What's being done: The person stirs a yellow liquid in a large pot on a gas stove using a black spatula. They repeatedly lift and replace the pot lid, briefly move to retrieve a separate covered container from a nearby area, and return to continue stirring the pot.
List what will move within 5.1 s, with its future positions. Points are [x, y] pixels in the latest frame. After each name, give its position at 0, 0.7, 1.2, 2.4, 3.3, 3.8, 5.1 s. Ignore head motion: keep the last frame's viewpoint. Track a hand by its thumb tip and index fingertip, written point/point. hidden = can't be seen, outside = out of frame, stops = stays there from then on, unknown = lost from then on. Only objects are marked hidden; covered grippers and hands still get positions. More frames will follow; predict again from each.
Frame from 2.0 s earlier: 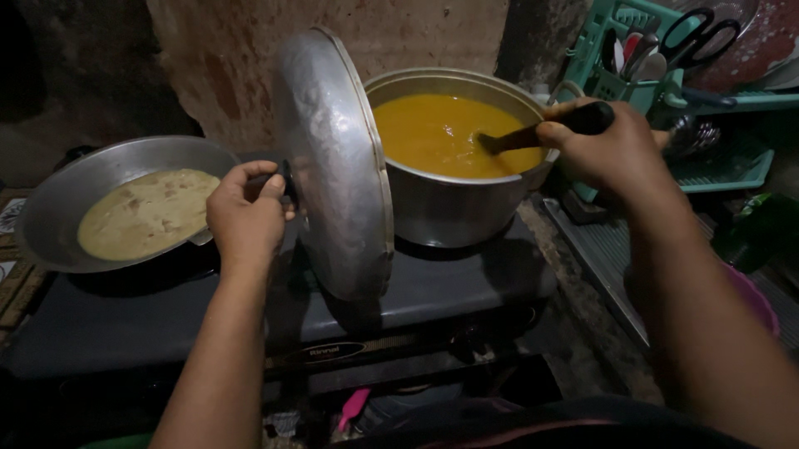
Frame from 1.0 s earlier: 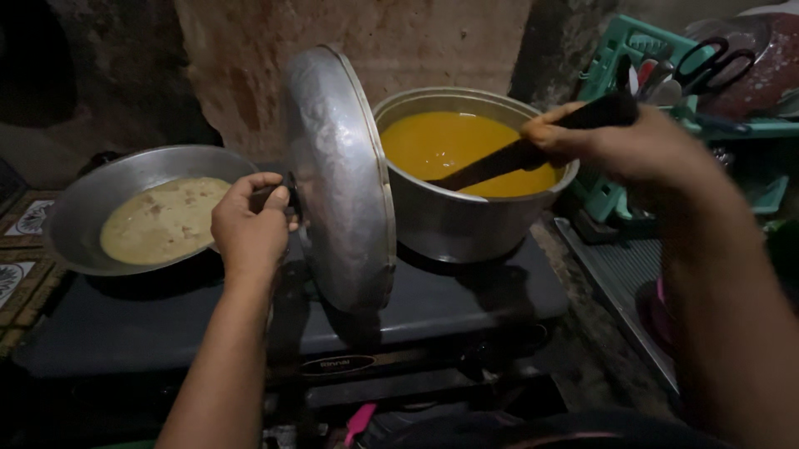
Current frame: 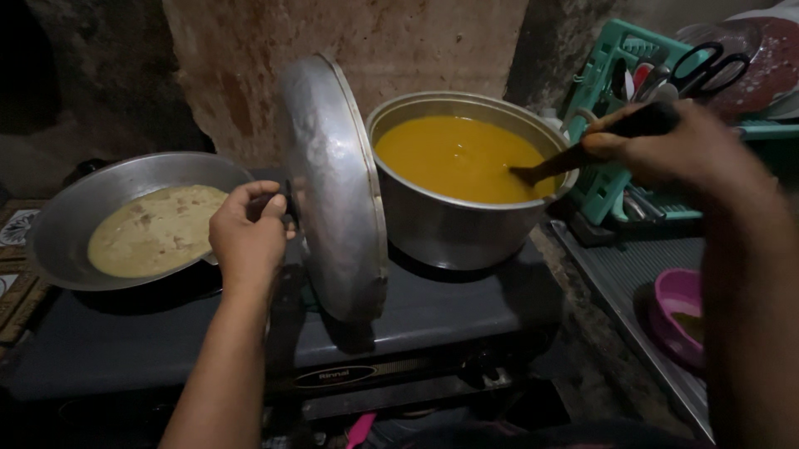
aluminum pot lid: [333, 188] [332, 190] [343, 187] [292, 221] [290, 217] [284, 214] [284, 215]
black spatula: [589, 150] [537, 151] [554, 140] [521, 190] [603, 168] [515, 176] [601, 152]
left hand: [282, 197]/[278, 188] [289, 204]/[286, 193] [298, 204]/[297, 192] [260, 232]/[261, 214] [257, 226]/[257, 208] stops
right hand: [605, 145]/[607, 140] [549, 142]/[551, 136] [562, 137]/[566, 125] [527, 193]/[522, 173] [597, 163]/[587, 154] [530, 179]/[525, 165] [624, 134]/[617, 137]

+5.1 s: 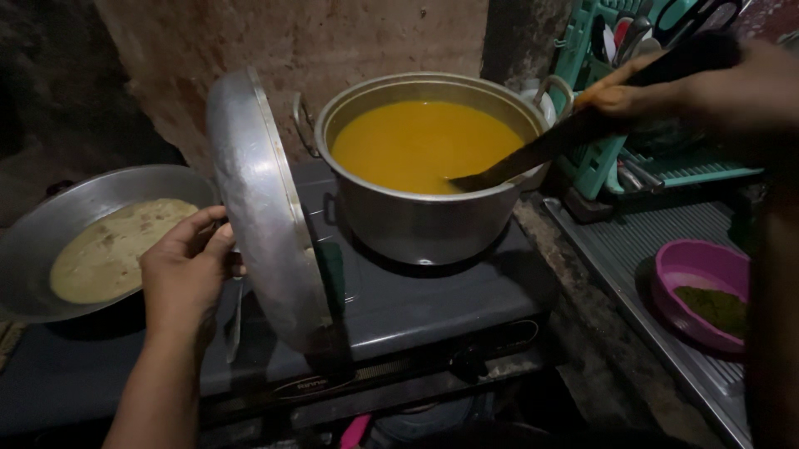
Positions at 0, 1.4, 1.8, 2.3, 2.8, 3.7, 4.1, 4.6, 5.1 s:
aluminum pot lid: [265, 212] [260, 213] [261, 213] [260, 215] [258, 214] [257, 221] [256, 217] [252, 217] [248, 216]
black spatula: [587, 125] [582, 127] [591, 124] [474, 156] [523, 136] [534, 151] [481, 162] [551, 145] [579, 138]
left hand: [234, 226]/[233, 210] [229, 227]/[229, 211] [232, 227]/[231, 212] [230, 230]/[229, 212] [227, 233]/[224, 214] [229, 238]/[226, 223] [227, 239]/[224, 222] [220, 235]/[218, 215] [220, 234]/[219, 215]
right hand: [609, 104]/[603, 109] [590, 127]/[594, 121] [601, 107]/[598, 103] [479, 154]/[481, 138] [525, 138]/[528, 124] [540, 138]/[533, 137] [488, 160]/[486, 149] [555, 148]/[555, 129] [577, 133]/[572, 125]

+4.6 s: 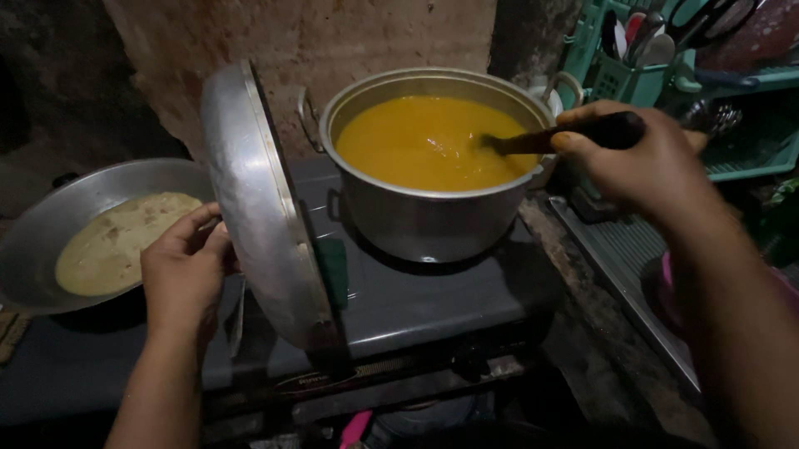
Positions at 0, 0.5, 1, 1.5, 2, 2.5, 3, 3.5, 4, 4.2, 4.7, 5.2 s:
black spatula: [557, 138] [585, 131] [476, 150] [505, 127] [583, 108] [531, 137] [466, 147] [563, 125] [580, 111] [540, 128] [469, 142] [545, 128]
right hand: [561, 141]/[561, 122] [583, 125]/[578, 118] [484, 149]/[484, 133] [507, 132]/[511, 112] [592, 98]/[585, 102] [544, 124]/[542, 119] [467, 154]/[473, 138] [570, 129]/[568, 114] [606, 90]/[606, 87] [562, 113]/[556, 111] [471, 146]/[477, 132] [542, 125]/[540, 111]

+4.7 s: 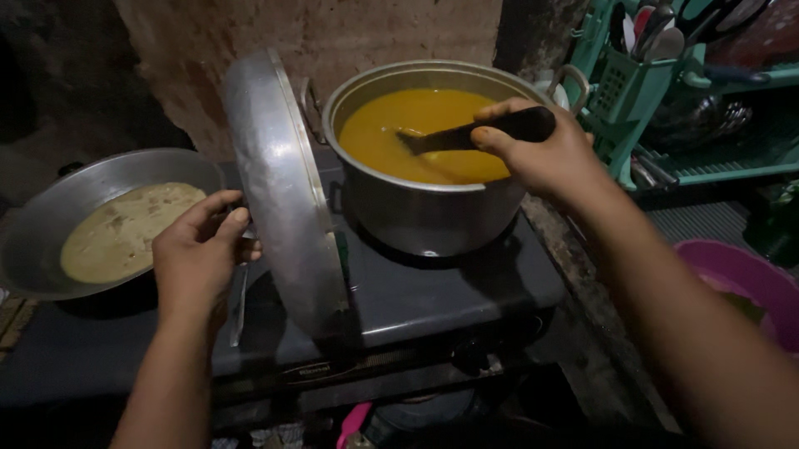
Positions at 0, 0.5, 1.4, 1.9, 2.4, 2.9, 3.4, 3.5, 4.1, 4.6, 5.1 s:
aluminum pot lid: [282, 195] [279, 196] [291, 197] [288, 196] [283, 188] [288, 190] [291, 190] [291, 192] [297, 192] stops
black spatula: [474, 135] [551, 121] [509, 145] [523, 136] [613, 110] [647, 98] [655, 94] [656, 93] [652, 93] [659, 95] [661, 95]
left hand: [245, 212]/[243, 194] [243, 213]/[242, 196] [250, 213]/[246, 195] [249, 215]/[246, 197] [250, 207]/[248, 191] [254, 209]/[253, 191] [257, 208]/[256, 193] [257, 208]/[256, 193] [258, 208]/[254, 191] [262, 207]/[260, 191] [264, 204]/[261, 187]
right hand: [476, 138]/[482, 125] [547, 117]/[546, 104] [527, 146]/[518, 131] [528, 142]/[530, 124] [643, 109]/[644, 94] [744, 96]/[735, 73] [771, 90]/[762, 72] [772, 90]/[765, 74] [767, 90]/[762, 75] [779, 79]/[763, 60] [783, 83]/[772, 67]

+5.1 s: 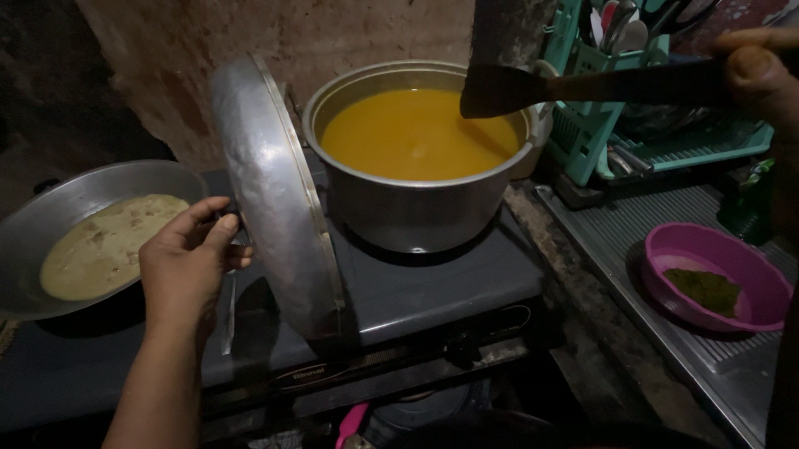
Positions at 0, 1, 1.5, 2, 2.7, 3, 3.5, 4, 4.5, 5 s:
aluminum pot lid: [273, 198] [268, 196] [278, 198] [307, 202] [304, 201] [314, 204] [313, 211] [275, 218] [292, 226] [290, 223]
black spatula: [622, 87] [626, 84] [631, 82] [628, 82] [629, 79] [627, 72] [615, 105] [588, 134] [581, 153] [572, 158]
left hand: [234, 218]/[231, 201] [236, 217]/[233, 201] [241, 219]/[237, 201] [256, 219]/[252, 202] [254, 219]/[250, 202] [260, 223]/[258, 206] [262, 231]/[260, 216] [231, 229]/[230, 214] [242, 236]/[241, 224] [239, 237]/[237, 222]
right hand: [733, 71]/[721, 56] [733, 71]/[723, 53] [742, 71]/[730, 53] [738, 71]/[735, 50] [754, 67]/[745, 50] [769, 83]/[759, 53] [788, 123]/[725, 137] [716, 177]/[643, 187] [694, 201]/[637, 213] [676, 220]/[634, 256]

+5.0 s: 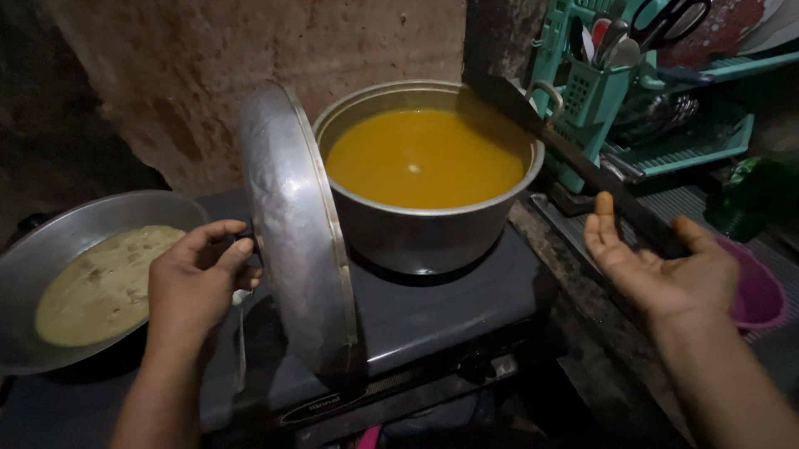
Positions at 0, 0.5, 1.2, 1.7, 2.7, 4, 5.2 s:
aluminum pot lid: [297, 228] [295, 227] [294, 225] [297, 224] [311, 225] [397, 131] [433, 133]
black spatula: [577, 160] [549, 138] [555, 146] [556, 147] [563, 149] [618, 126] [549, 51]
left hand: [246, 243]/[244, 228] [242, 242]/[241, 226] [243, 240]/[241, 224] [245, 242]/[244, 227] [256, 239]/[254, 224] [356, 50]/[359, 30] [440, 74]/[447, 58]
right hand: [682, 221]/[639, 257] [628, 186]/[602, 179] [669, 188]/[624, 187] [665, 197]/[628, 201] [571, 235]/[561, 223] [650, 176]/[654, 154] [574, 137]/[599, 85]

